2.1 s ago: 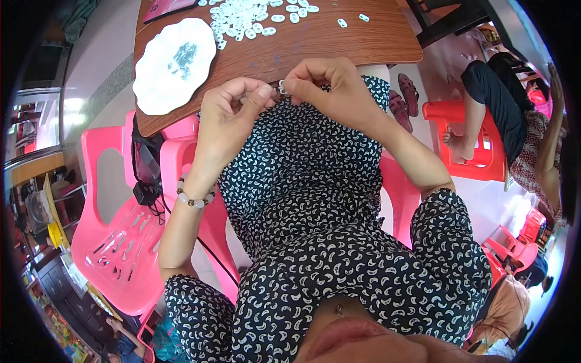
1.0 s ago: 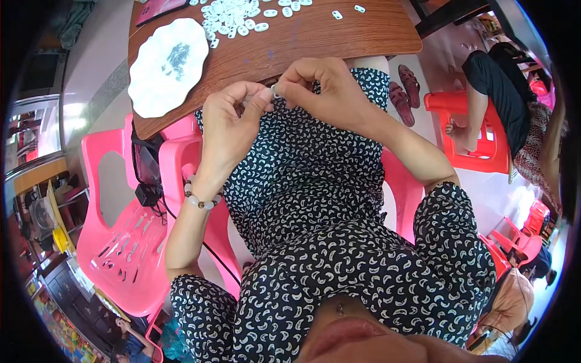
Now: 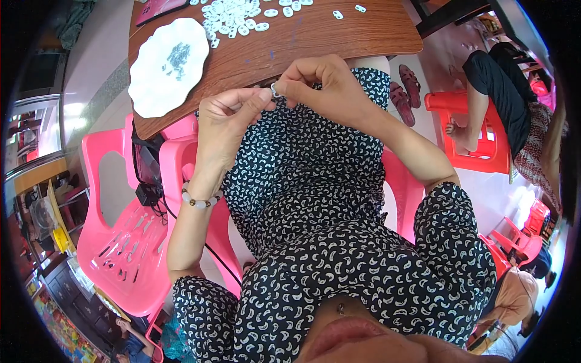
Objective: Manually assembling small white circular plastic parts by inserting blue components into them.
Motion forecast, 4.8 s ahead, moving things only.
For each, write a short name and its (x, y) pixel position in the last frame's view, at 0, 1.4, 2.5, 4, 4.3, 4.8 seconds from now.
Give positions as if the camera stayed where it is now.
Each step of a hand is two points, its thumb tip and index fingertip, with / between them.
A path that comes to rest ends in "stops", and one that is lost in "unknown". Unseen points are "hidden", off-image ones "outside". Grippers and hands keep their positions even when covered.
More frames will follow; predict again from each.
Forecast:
small white plastic insert: (275, 89) (301, 55) (286, 70) (283, 79) (283, 82) (281, 86)
white oval two-hole plastic cover: (261, 26) (258, 39) (282, 73) (273, 77) (271, 79) (271, 87)
left hand: (268, 93)/(271, 94) (251, 39)/(257, 36) (272, 80)/(279, 75) (265, 80)/(274, 81) (265, 81)/(272, 82) (264, 87)/(275, 85)
right hand: (283, 87)/(286, 93) (306, 54)/(303, 60) (295, 65)/(288, 76) (287, 78)/(292, 82) (283, 82)/(288, 85) (284, 88)/(264, 70)

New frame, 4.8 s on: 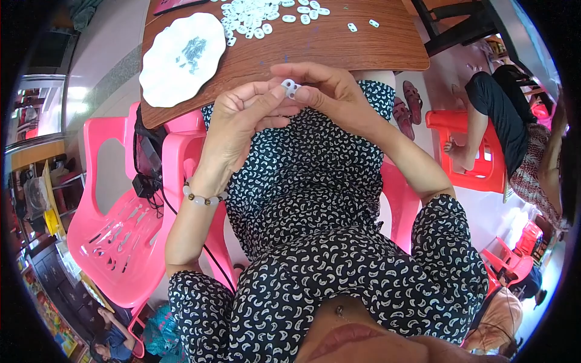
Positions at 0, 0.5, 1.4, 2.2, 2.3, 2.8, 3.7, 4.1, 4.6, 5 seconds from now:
white oval two-hole plastic cover: (288, 87) (290, 92) (295, 95) (299, 99) (301, 98) (295, 81) (296, 85) (293, 83) (285, 79) (289, 74)
left hand: (278, 88)/(288, 87) (276, 92)/(294, 94) (285, 96)/(296, 97) (288, 101)/(299, 100) (289, 102)/(301, 99) (280, 79)/(298, 83) (282, 80)/(298, 86) (281, 79)/(294, 84) (272, 76)/(286, 79) (276, 71)/(289, 78)
right hand: (298, 90)/(279, 72) (298, 98)/(279, 84) (298, 108)/(278, 89) (295, 113)/(281, 94) (295, 112)/(282, 92) (301, 84)/(278, 75) (304, 83)/(282, 76) (303, 84)/(283, 69) (289, 93)/(285, 70) (293, 86)/(290, 65)

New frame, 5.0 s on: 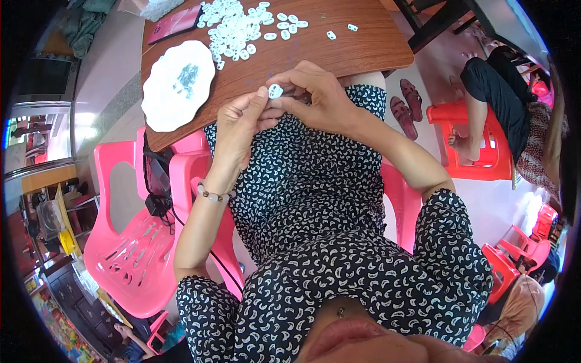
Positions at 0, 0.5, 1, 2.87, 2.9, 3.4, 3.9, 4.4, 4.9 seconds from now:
left hand: (262, 90)/(276, 94) (252, 84)/(253, 101) (259, 83)/(259, 97) (172, 89)/(170, 89) (172, 90)/(170, 90) (183, 87)/(178, 91) (173, 82)/(177, 90) (174, 80)/(183, 86) (175, 86)/(180, 91)
right hand: (279, 102)/(274, 83) outside outside (281, 73)/(279, 63) (280, 74)/(278, 64) (280, 81)/(279, 73) (279, 82)/(278, 75) (206, 71)/(207, 67) (185, 81)/(189, 77)

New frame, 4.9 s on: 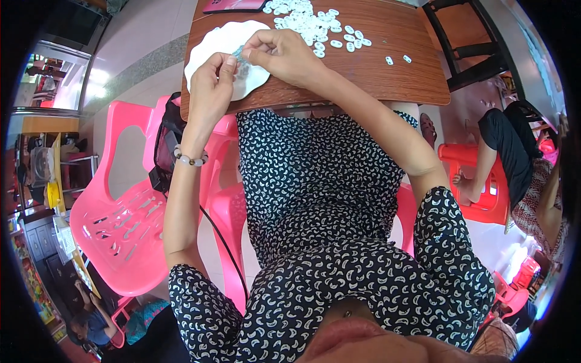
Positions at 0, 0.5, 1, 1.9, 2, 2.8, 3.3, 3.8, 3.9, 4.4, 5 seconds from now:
left hand: (233, 59)/(234, 66) (245, 71)/(244, 68) (302, 105)/(305, 114) (297, 98)/(302, 104) (300, 99)/(304, 105) (313, 102)/(313, 106) (316, 102)/(316, 106) (316, 104)/(316, 108) (316, 105)/(316, 109) (316, 108)/(316, 112) (306, 101)/(313, 111)
right hand: (246, 57)/(249, 56) (283, 66)/(285, 62) (320, 113)/(319, 108) (329, 108)/(323, 99) (330, 106)/(324, 97) (332, 101)/(325, 104) (332, 100)/(330, 106) (329, 104)/(330, 109) stops

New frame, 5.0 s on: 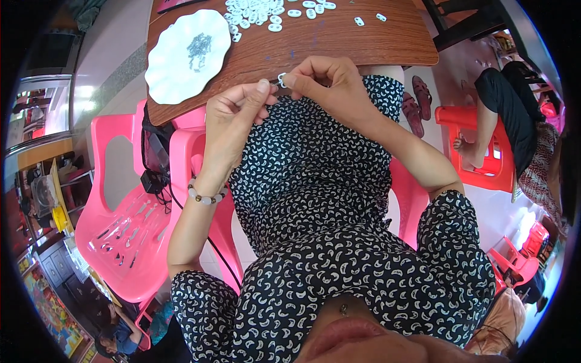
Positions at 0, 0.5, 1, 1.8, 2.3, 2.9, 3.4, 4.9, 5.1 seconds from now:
small white plastic insert: (282, 80) (281, 83) (282, 85) (287, 75) (324, 34) (319, 40) (308, 55) (301, 70) (301, 73)
white oval two-hole plastic cover: (274, 27) (274, 27) (274, 27) (274, 27) (276, 28) (282, 40) (287, 57) (290, 71) (290, 71)
right hand: (289, 81)/(290, 84) (286, 84)/(289, 89) (287, 85)/(289, 90) (293, 75)/(293, 80) (328, 36)/(324, 43) (325, 41)/(322, 48) (313, 55)/(315, 63) (301, 78)/(305, 82) (301, 82)/(305, 83)

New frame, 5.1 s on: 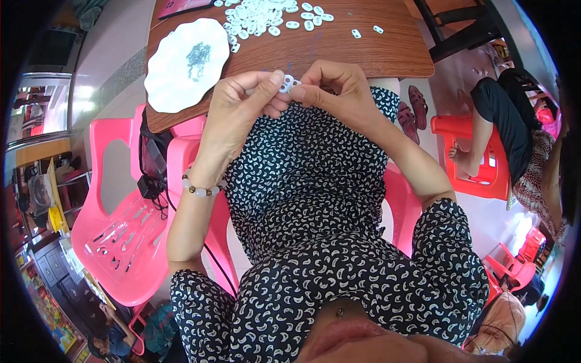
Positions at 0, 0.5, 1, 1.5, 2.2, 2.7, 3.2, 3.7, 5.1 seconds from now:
small white plastic insert: (297, 84) (295, 88) (298, 93) (299, 96) hidden hidden hidden hidden hidden
white oval two-hole plastic cover: (286, 83) (286, 88) (287, 93) (291, 96) (297, 100) (299, 89) (289, 83) (288, 84) hidden
left hand: (278, 74)/(289, 84) (281, 79)/(287, 84) (279, 84)/(290, 99) (279, 90)/(291, 101) (283, 97)/(294, 103) (286, 91)/(298, 100) (275, 76)/(291, 89) (276, 77)/(288, 91) (267, 62)/(272, 79)
right hand: (297, 94)/(301, 95) (292, 98)/(297, 91) (291, 107)/(279, 80) (293, 109)/(279, 83) (293, 115)/(278, 92) (296, 100)/(281, 83) (296, 95)/(276, 67) (293, 91)/(276, 73) outside

